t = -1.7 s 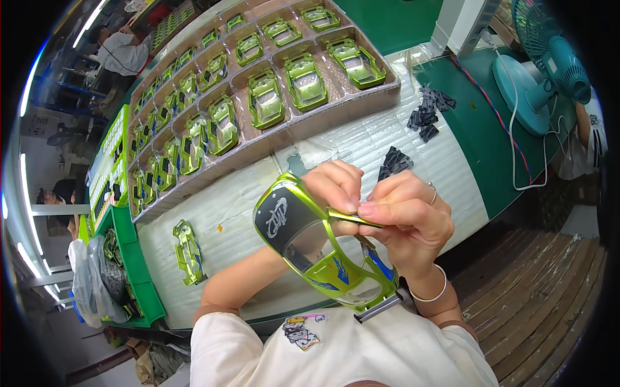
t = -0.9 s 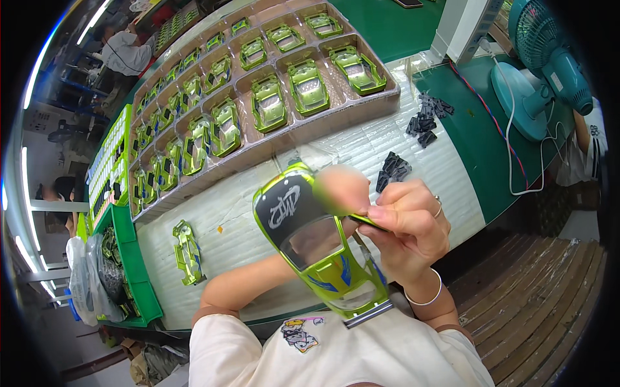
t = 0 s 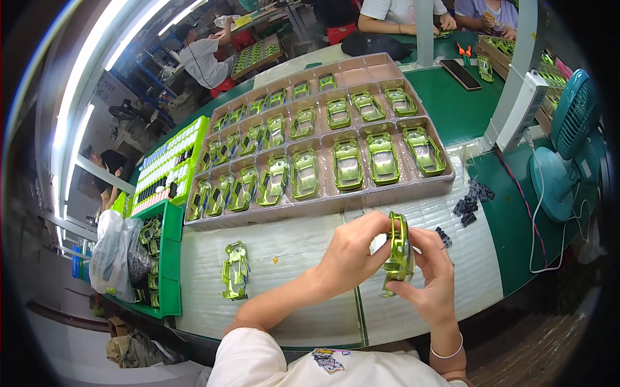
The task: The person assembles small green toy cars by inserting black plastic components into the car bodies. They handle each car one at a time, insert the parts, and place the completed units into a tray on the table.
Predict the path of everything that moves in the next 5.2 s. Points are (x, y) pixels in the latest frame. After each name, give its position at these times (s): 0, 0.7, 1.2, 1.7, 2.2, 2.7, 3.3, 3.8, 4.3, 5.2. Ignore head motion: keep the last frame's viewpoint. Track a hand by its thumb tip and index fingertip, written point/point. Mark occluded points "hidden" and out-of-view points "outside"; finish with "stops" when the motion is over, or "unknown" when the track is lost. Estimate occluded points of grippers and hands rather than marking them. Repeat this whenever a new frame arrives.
green toy car body: (398, 252) (418, 261) (412, 269) (417, 265) (420, 266) (449, 253) (429, 273) (395, 281) (399, 271) hidden
left hand: (395, 242)/(394, 222) (403, 250)/(406, 234) (404, 250)/(402, 240) (407, 250)/(407, 239) (407, 251)/(406, 243) (409, 298)/(420, 231) (399, 290)/(385, 297) (389, 271)/(357, 279) (400, 266)/(372, 259) (399, 56)/(369, 56)
right hand: (385, 285)/(406, 226) (397, 291)/(419, 236) (382, 289)/(417, 243) (388, 291)/(423, 240) (384, 289)/(422, 246) (424, 307)/(442, 224) (414, 297)/(432, 290) (378, 314)/(372, 326) (378, 306)/(376, 306) (435, 260)/(453, 237)

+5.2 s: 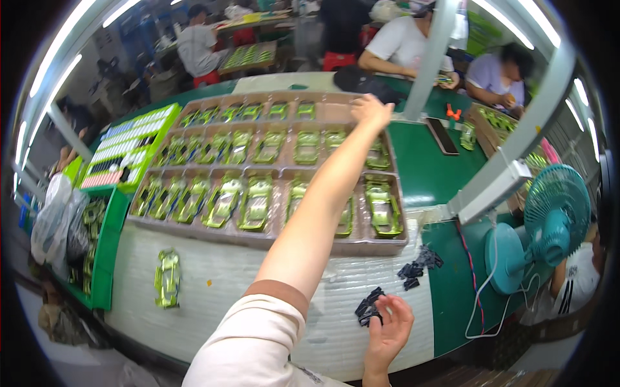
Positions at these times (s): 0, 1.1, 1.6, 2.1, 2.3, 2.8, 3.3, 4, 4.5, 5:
green toy car body: (168, 279) (376, 352) (430, 338) (405, 330) (376, 337) (362, 347) (366, 345) (360, 346) (366, 350) (368, 352)
small black plastic part: hidden hidden hidden (382, 296) (386, 345) (375, 361) (378, 360) (372, 362) stops
left hand: (392, 106)/(363, 97) (345, 368)/(373, 331) (360, 296)/(369, 294) (375, 301)/(374, 292) (364, 343)/(378, 337) (351, 358)/(369, 352) (352, 359)/(374, 359) (345, 353)/(369, 353) (347, 359)/(372, 359) (350, 365)/(370, 364)
right hand: (372, 317)/(395, 300) (364, 377)/(394, 318) (420, 351)/(454, 322) (380, 340)/(432, 323) (364, 349)/(406, 334) (360, 362)/(398, 343) (366, 362)/(404, 338) (354, 367)/(398, 330) (351, 373)/(399, 332) (351, 371)/(401, 334)

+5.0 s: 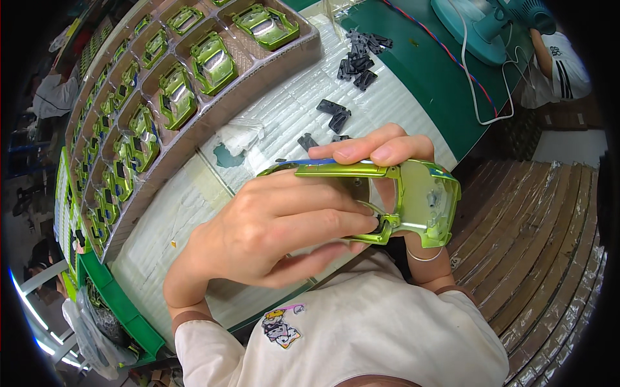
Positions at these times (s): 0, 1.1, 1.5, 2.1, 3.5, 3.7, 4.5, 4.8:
green toy car body: (368, 198) (378, 196) (395, 193) (402, 213) (435, 135) (428, 133) (368, 152) (361, 150)
small black plastic part: hidden hidden hidden hidden hidden (365, 76) (360, 125) (354, 132)
left hand: (341, 243)/(367, 229) (332, 190)/(329, 138) (362, 230)/(359, 156) (366, 245)/(366, 178) (362, 82)/(362, 69) (355, 79)/(356, 70) (335, 142)/(335, 128) (325, 139)/(326, 131)
right hand: (347, 252)/(376, 155) (338, 196)/(351, 168) (352, 182)/(379, 148) (382, 196)/(409, 167) (438, 154)/(451, 109) (428, 154)/(444, 108) (360, 206)/(386, 111) (353, 199)/(375, 111)

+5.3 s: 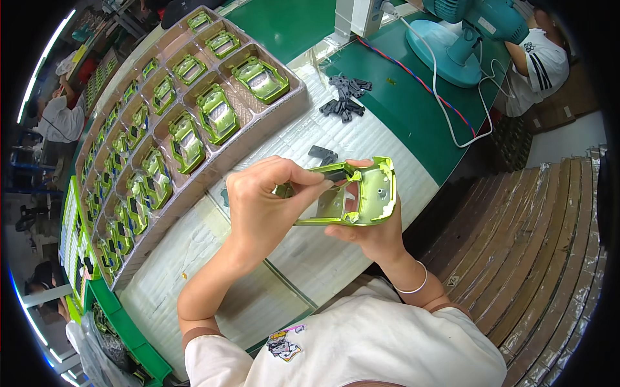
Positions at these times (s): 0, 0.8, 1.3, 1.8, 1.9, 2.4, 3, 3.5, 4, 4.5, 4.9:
green toy car body: (337, 194) (337, 200) (330, 208) (276, 204) (276, 206) (278, 218) (277, 186) (291, 126) (164, 36) stops
green toy car body: (149, 68) (149, 68) (149, 68) (149, 68) (149, 68) (149, 68) (149, 68) (149, 68) (149, 68) (145, 64) (266, 19)
left hand: (318, 184)/(309, 181) (320, 187)/(306, 180) (323, 177)/(334, 161) (298, 181)/(293, 162) (303, 181)/(297, 172) (323, 192)/(306, 187) (290, 160)/(289, 139) (314, 142)/(297, 85) (179, 32)/(163, 46) (156, 67)/(139, 76) (273, 70)/(263, 23)
right hand: (320, 232)/(347, 163) (313, 240)/(344, 166) (314, 233)/(338, 162) (317, 187)/(328, 167) (318, 188)/(327, 172) (317, 199)/(330, 189) (294, 252)/(335, 157) (322, 202)/(368, 123) (358, 174)/(379, 133) (368, 171)/(384, 136) (394, 170)/(383, 119)

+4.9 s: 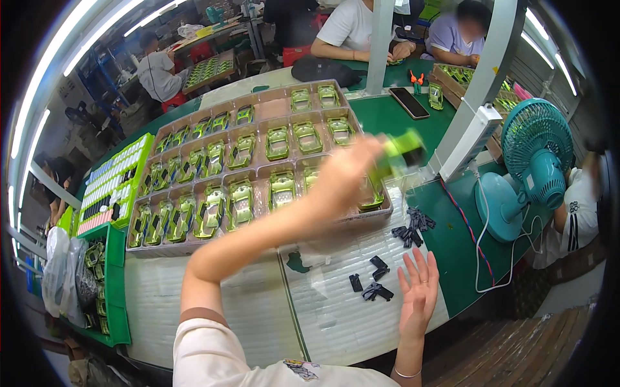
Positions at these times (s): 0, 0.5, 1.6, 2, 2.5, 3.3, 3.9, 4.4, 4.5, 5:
green toy car body: (395, 155) (442, 293) (361, 273) (353, 263) (350, 247) (347, 246) (343, 248) (341, 253) (337, 251) (338, 260)
small black plastic part: hidden (401, 231) (357, 282) (353, 289) (344, 235) (341, 234) (340, 236) (340, 241) (336, 243) hidden
left hand: (372, 183)/(385, 147) (391, 238)/(397, 231) (339, 280)/(345, 273) (332, 294)/(340, 288) (331, 240)/(335, 226) (325, 238)/(328, 236) (327, 241)/(325, 242) (330, 242)/(327, 239) (329, 241)/(325, 238) (340, 243)/(334, 231)
right hand: (424, 293)/(430, 252) (466, 292)/(452, 269) (338, 297)/(367, 242) (345, 295)/(365, 243) (329, 278)/(355, 228) (324, 273)/(351, 231) (319, 275)/(349, 235) (314, 279)/(347, 238) (313, 276)/(346, 235) (336, 280)/(359, 231)

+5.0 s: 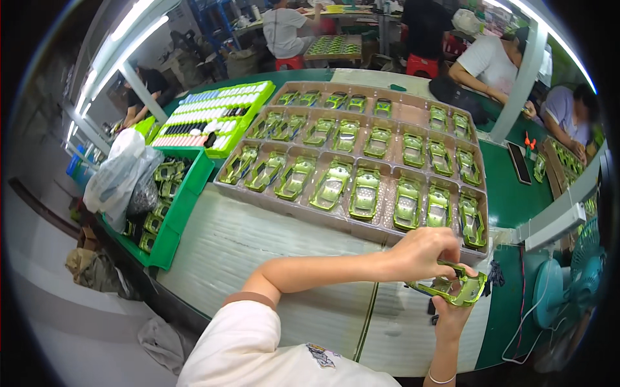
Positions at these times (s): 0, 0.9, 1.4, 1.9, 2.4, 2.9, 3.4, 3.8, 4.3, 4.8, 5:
green toy car body: (448, 283) (451, 273) (449, 275) (459, 279) (454, 278) (452, 277) (433, 244) (435, 281) (430, 291) (435, 286) (434, 265)
left hand: (449, 269)/(451, 257) (451, 265)/(452, 256) (448, 265)/(450, 253) (449, 271)/(450, 254) (450, 264)/(457, 255) (453, 268)/(468, 259) (452, 245)/(456, 235) (453, 278)/(455, 269) (447, 288)/(449, 280) (448, 278)/(451, 270) (448, 259)/(456, 249)
right hand: (433, 299)/(462, 266) (434, 289)/(466, 252) (428, 293)/(465, 251) (442, 297)/(475, 252) (428, 296)/(471, 253) (421, 293)/(469, 257) (433, 292)/(481, 257) (450, 288)/(469, 279) (448, 292)/(461, 290) (449, 294)/(467, 280) (436, 317)/(487, 259)

